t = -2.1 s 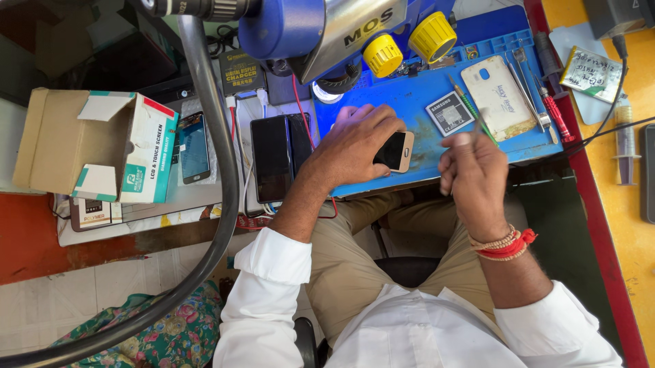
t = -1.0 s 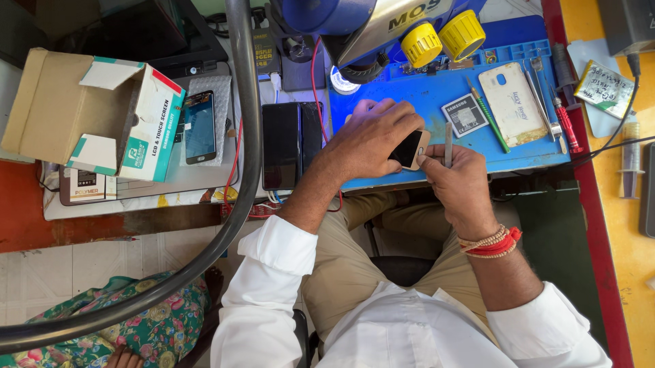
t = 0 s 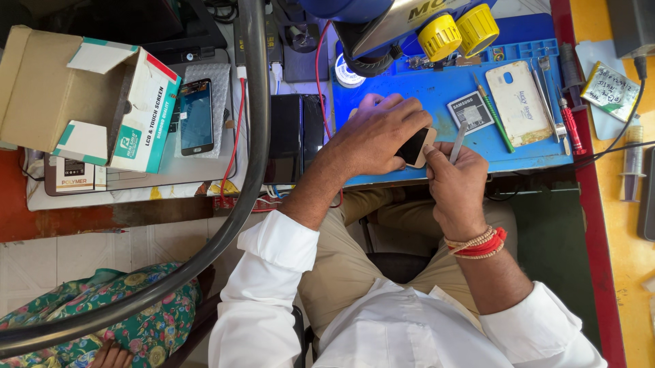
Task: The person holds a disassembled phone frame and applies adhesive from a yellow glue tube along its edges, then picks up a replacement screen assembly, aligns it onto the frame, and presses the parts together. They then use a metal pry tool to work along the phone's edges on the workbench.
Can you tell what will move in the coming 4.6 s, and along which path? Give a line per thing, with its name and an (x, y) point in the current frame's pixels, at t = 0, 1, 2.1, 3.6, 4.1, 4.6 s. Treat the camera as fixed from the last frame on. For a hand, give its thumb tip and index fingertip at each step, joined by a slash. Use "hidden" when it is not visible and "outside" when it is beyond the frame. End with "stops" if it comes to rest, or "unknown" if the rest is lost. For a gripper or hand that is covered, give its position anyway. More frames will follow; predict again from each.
flat metal pry tool: (457, 145) (450, 145) (451, 150) (448, 143) (464, 144) (470, 153)
right hand: (427, 145)/(424, 149) (420, 151)/(417, 152) (420, 154)/(419, 155) (422, 147)/(418, 151) (438, 147)/(430, 147) (441, 152)/(440, 148)

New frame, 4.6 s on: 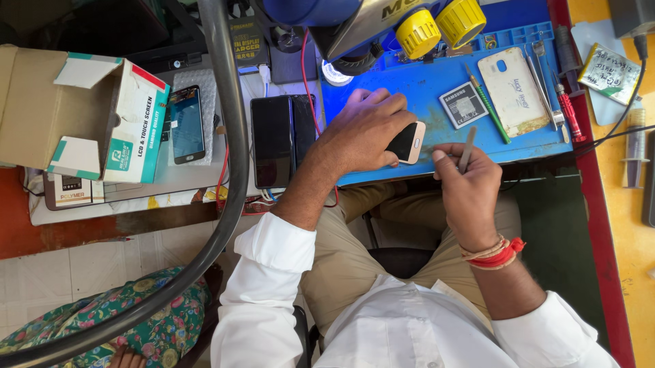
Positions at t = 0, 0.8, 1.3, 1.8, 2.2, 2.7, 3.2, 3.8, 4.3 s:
gold smartphone: (402, 140) (399, 140) (377, 131) (375, 129) (377, 127) (381, 128) stops
flat metal pry tool: (467, 150) (438, 149) (424, 133) (417, 128) (424, 128) (436, 133) (430, 137) (431, 112) (429, 102)
left hand: (393, 166)/(415, 122) (388, 171)/(421, 116) (342, 153)/(349, 83) (342, 143)/(349, 76) (350, 145)/(350, 74) (349, 147)/(355, 78) (349, 145)/(359, 81) (350, 149)/(357, 87) (351, 151)/(359, 88)
right hand: (436, 150)/(436, 146) (428, 147)/(429, 133) (405, 164)/(415, 101) (397, 157)/(402, 99) (408, 159)/(413, 95) (423, 160)/(428, 94) (420, 162)/(418, 100) (420, 131)/(420, 112) (421, 118)/(422, 110)

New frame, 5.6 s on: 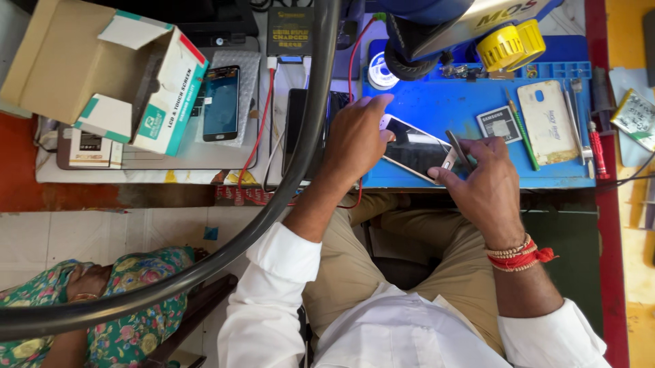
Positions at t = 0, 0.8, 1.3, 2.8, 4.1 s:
gold smartphone: (416, 150) (433, 168) (445, 159) (439, 151) (451, 151)
flat metal pry tool: (457, 149) (469, 188) hidden (491, 159) (502, 163)
left hand: (393, 135)/(389, 96) (391, 145)/(386, 116) (400, 132)/(394, 114) (415, 127)/(401, 115) (423, 124)/(405, 110)
right hand: (431, 173)/(459, 144) (449, 184)/(463, 176) (462, 176)/(480, 171) (470, 158)/(464, 158) (488, 160)/(475, 160)

